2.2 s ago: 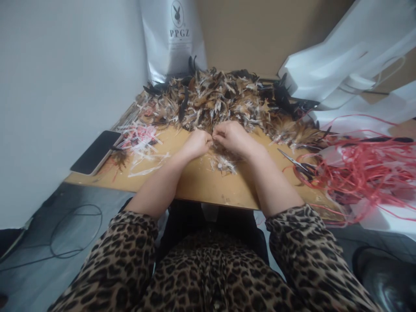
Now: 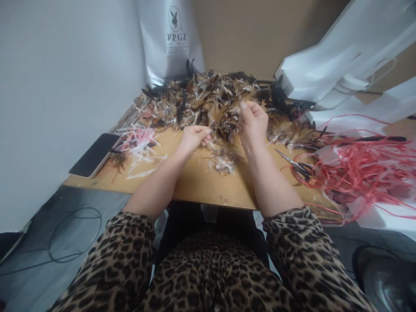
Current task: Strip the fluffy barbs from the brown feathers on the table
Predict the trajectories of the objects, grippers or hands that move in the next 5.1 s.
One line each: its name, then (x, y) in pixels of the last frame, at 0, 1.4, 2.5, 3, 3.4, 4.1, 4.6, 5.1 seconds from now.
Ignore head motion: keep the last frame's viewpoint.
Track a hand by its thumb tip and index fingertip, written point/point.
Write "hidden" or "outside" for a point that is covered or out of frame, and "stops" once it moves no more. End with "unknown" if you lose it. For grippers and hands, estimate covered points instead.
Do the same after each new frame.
bunch of brown feathers: (222, 124) (215, 126) (220, 122) (217, 124) (217, 125) (218, 134) (216, 135) (209, 134)
left hand: (210, 130)/(211, 132) (208, 126)/(209, 126) (218, 133)/(216, 133) (214, 130)/(213, 132) (212, 126)/(210, 129) (216, 136)/(214, 141) (213, 135)/(212, 139) (201, 127)/(202, 128)
right hand: (235, 106)/(230, 113) (209, 124)/(213, 129) (213, 121)/(223, 128) (213, 126)/(225, 131) (212, 129)/(224, 132) (214, 140)/(218, 143) (219, 145)/(218, 145) (210, 140)/(208, 140)

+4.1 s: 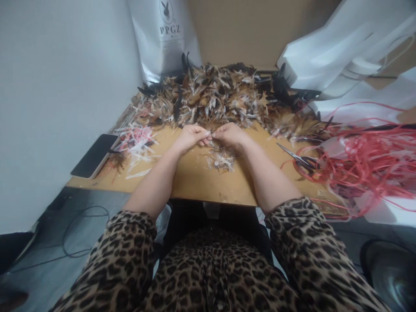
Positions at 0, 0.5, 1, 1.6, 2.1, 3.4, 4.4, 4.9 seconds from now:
bunch of brown feathers: (214, 130) (214, 131) (206, 130) (205, 129) (205, 129) (206, 128) (208, 125) (208, 124)
left hand: (213, 133)/(211, 138) (210, 132)/(209, 136) (198, 124)/(198, 125) (196, 124)/(196, 124) (195, 123)/(195, 123) (199, 123)/(199, 124) (210, 133)/(208, 132) (210, 132)/(207, 131)
right hand: (211, 137)/(216, 139) (216, 142)/(216, 142) (208, 137)/(206, 137) (207, 137)/(205, 133) (203, 138)/(205, 136) (208, 137)/(210, 136) (209, 127)/(208, 125) (210, 132)/(207, 130)

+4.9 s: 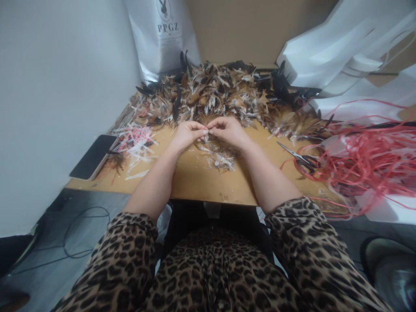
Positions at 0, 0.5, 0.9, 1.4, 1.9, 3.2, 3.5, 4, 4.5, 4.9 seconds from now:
bunch of brown feathers: (207, 124) (207, 124) (208, 124) (209, 125) (207, 128) (205, 129) (206, 128) (207, 127) (208, 117) (204, 115)
left hand: (210, 132)/(207, 131) (206, 130)/(203, 129) (209, 135)/(207, 131) (208, 133)/(207, 130) (204, 132)/(207, 128) (202, 131)/(204, 132) (204, 131)/(204, 132) (201, 136)/(202, 136) (207, 123)/(204, 128) (208, 124)/(202, 126)
right hand: (209, 131)/(207, 129) (209, 132)/(210, 134) (209, 128)/(206, 127) (209, 130)/(206, 131) (208, 131)/(206, 133) (207, 133)/(204, 133) (208, 132)/(206, 133) (212, 131)/(212, 130) (213, 118)/(215, 119) (209, 121)/(209, 122)

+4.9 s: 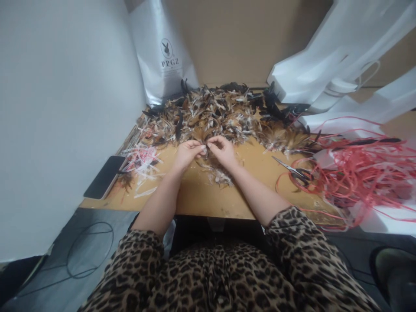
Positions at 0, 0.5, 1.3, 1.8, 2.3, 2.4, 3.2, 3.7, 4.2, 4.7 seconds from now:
bunch of brown feathers: (203, 139) (205, 138) (207, 135) (207, 136) (207, 138) (207, 138) (206, 139) (214, 131) (267, 131) (272, 133)
left hand: (207, 147)/(202, 147) (209, 149)/(204, 150) (208, 149)/(206, 148) (209, 151)/(205, 150) (207, 148)/(204, 146) (207, 148)/(202, 147) (205, 144)/(200, 148) (204, 143)/(204, 142) (213, 153)/(210, 151) (214, 155)/(211, 153)
right hand: (208, 144)/(208, 144) (205, 145)/(211, 147) (207, 143)/(212, 146) (206, 148)/(212, 148) (206, 149)/(213, 149) (206, 149)/(212, 150) (205, 148)/(209, 149) (213, 136)/(220, 138) (262, 137)/(264, 141) (266, 141)/(264, 143)

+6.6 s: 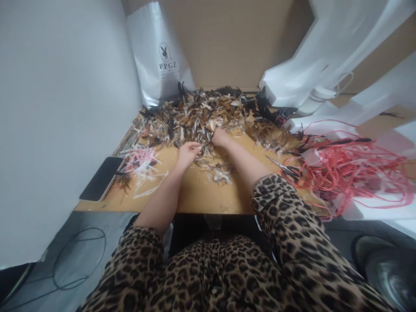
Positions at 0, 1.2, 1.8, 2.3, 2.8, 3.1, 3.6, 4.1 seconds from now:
single brown feather: hidden (223, 145) (214, 149) (211, 149) (213, 147) (211, 148) (218, 151) (216, 148)
left hand: (204, 147)/(200, 146) (209, 149)/(208, 149) (214, 153)/(212, 152) (207, 147)/(205, 147) (204, 145)/(202, 145) (204, 145)/(202, 146) (215, 157)/(212, 157) (209, 151)/(207, 151)

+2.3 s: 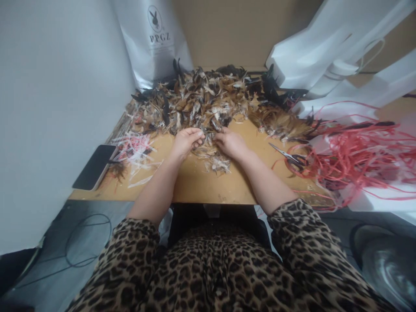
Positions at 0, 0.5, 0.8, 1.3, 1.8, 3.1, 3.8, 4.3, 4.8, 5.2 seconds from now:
left hand: (204, 133)/(202, 133) (201, 131)/(198, 131) (201, 131)/(199, 133) (212, 144)/(209, 144) (206, 138)/(204, 138) (208, 137)/(206, 137) (211, 141)/(211, 141) (210, 139)/(208, 139) stops
right hand: (218, 141)/(214, 141) (223, 130)/(224, 132) (216, 135)/(217, 137) (221, 124)/(225, 127) (222, 122)/(226, 126) (211, 132)/(218, 137) (211, 132)/(217, 137) (207, 136)/(213, 138) stops

